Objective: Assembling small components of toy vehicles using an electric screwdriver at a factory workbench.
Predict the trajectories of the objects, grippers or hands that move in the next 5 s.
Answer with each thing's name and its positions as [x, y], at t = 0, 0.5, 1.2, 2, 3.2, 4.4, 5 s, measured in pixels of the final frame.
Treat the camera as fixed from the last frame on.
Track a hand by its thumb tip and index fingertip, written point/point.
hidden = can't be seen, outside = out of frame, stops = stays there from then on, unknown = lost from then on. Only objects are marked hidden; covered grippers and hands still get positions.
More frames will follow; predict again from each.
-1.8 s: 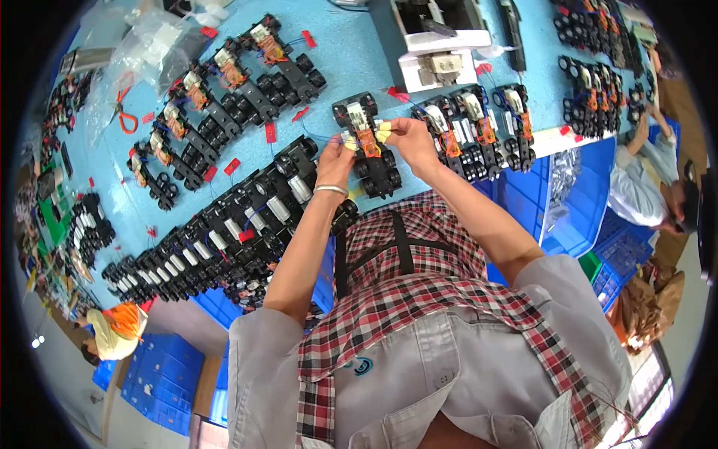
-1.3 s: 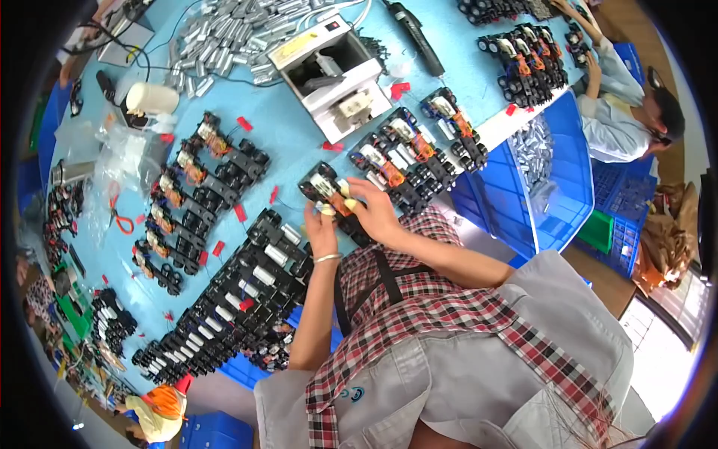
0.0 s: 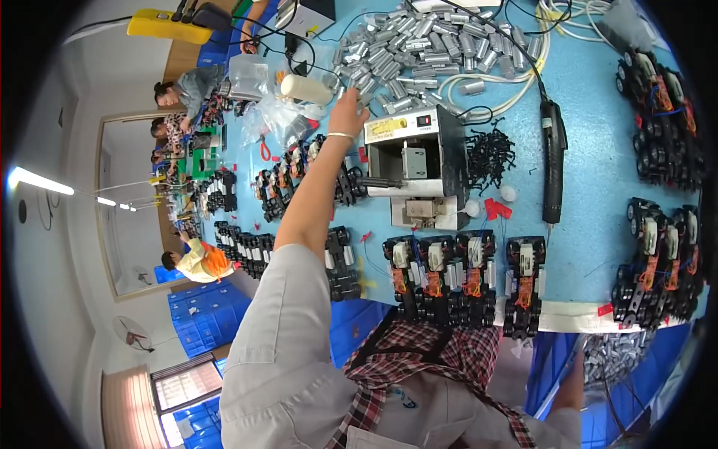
black toy truck chassis: [349, 180] [349, 180] [360, 176] [360, 173] [368, 172] hidden [366, 173]
small silver tank part: hidden [328, 180] [322, 193] [324, 168] [342, 161] hidden [353, 167]
small silver tank part: hidden [532, 328] [362, 167] [365, 158] [368, 160] hidden [376, 163]
small silver tank part: hidden hidden hidden hidden hidden [306, 117] [309, 188]
left hand: [365, 109]/[356, 97] [330, 175]/[334, 173] [350, 196]/[347, 191] [339, 157]/[349, 159] [360, 163]/[370, 160] [309, 120]/[305, 112] [314, 186]/[315, 180]
right hand: [593, 340]/[594, 337] [532, 328]/[540, 318] [377, 167]/[385, 158] [380, 162]/[386, 157] [383, 167]/[390, 162] [578, 350]/[578, 346] [550, 361]/[559, 341]

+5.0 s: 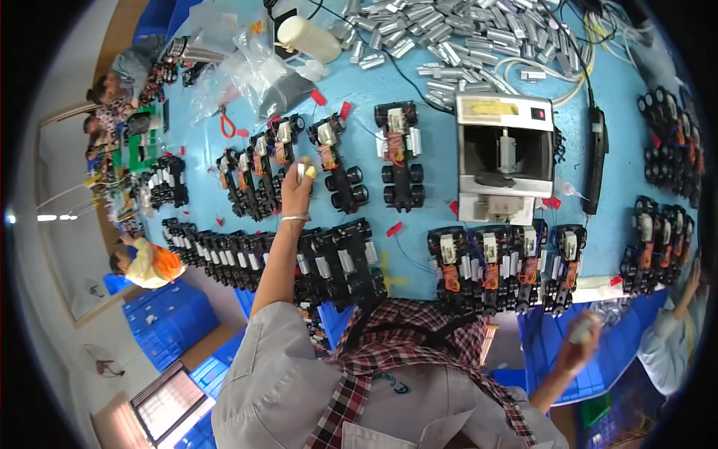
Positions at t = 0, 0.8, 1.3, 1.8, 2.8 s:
black toy truck chassis: [337, 163] [350, 162] [347, 163] [342, 163] [379, 160]
small silver tank part: [302, 172] [308, 161] [307, 158] [309, 154] [359, 152]
small silver tank part: [581, 331] [358, 143] [364, 147] [358, 148] [387, 148]
left hand: [307, 169]/[305, 161] [329, 156]/[336, 148] [334, 158]/[340, 150] [337, 161]/[340, 152] [363, 72]/[369, 54]
right hand: [585, 327]/[587, 309] [363, 147]/[364, 134] [369, 149]/[370, 141] [358, 153]/[355, 147] [579, 327]/[575, 325]

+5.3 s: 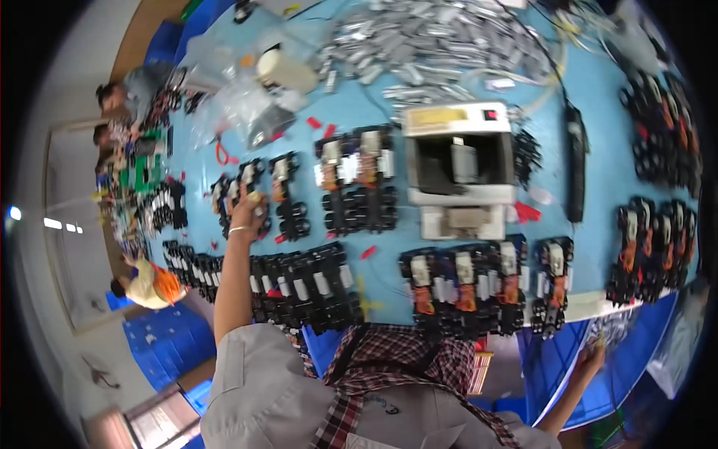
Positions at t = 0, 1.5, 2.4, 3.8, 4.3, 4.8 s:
black toy truck chassis: [287, 196] [302, 199] stops
small silver tank part: [258, 208] [293, 192] [288, 181] [313, 184] [301, 189] [293, 192]
left hand: [249, 204]/[248, 193] [282, 189]/[288, 180] [274, 188]/[267, 176] [289, 189]/[301, 183] [294, 189]/[301, 182] [320, 87]/[317, 68]
right hand: [591, 337]/[592, 330] [305, 192]/[314, 189] [306, 191]/[311, 181] [309, 187]/[316, 184] [387, 286]/[393, 261] [580, 340]/[579, 337]

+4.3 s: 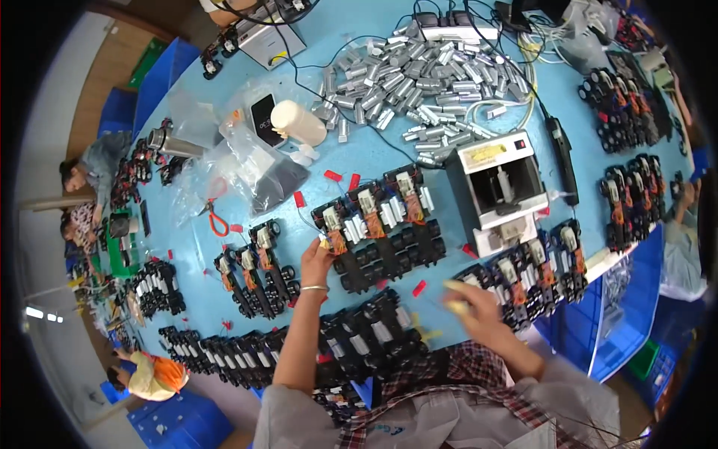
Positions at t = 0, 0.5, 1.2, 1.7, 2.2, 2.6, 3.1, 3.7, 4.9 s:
black toy truck chassis: [270, 265] [270, 265] [270, 265] [270, 265] [286, 261] [284, 261] [288, 261] [293, 254] [307, 241]
small silver tank part: hidden hidden [240, 296] [275, 264] [294, 248] [297, 248] [299, 250] [295, 242] hidden
left hand: [327, 240]/[329, 232] [338, 135]/[333, 116] [246, 290]/[238, 284] [278, 265]/[272, 255] [284, 252]/[287, 243] [284, 255]/[286, 244] [288, 253]/[293, 244] [289, 242]/[294, 235] [266, 211]/[268, 207]
right hand: [461, 304]/[460, 280] [597, 307]/[595, 305] [612, 305]/[618, 298] [317, 249]/[314, 235] [303, 236]/[308, 221] [305, 241]/[307, 228] [309, 243]/[310, 233] [312, 254]/[315, 234] [587, 298]/[585, 296]

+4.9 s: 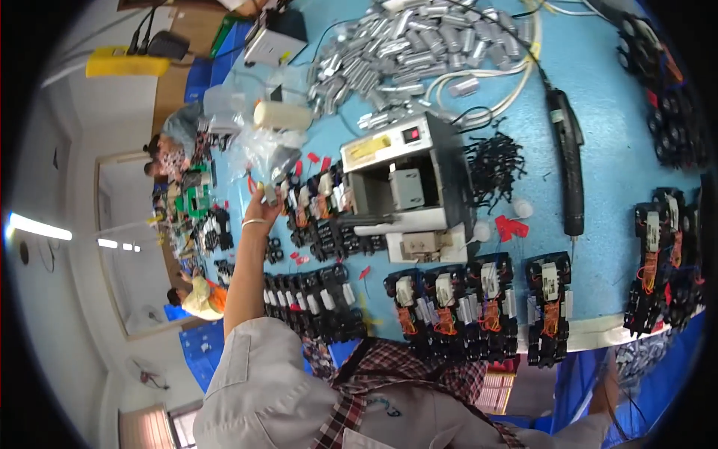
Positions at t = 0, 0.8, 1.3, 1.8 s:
black toy truck chassis: [263, 234] [263, 234] [263, 234] [285, 232]
small silver tank part: [269, 194] [264, 257] [256, 253] [278, 230]
left hand: [268, 187]/[272, 183] [263, 253]/[263, 251] [246, 245]/[253, 246] [276, 228]/[275, 222]
right hand: [613, 350]/[613, 347] [626, 336]/[628, 329] [631, 351]/[636, 341] [382, 324]/[388, 301]

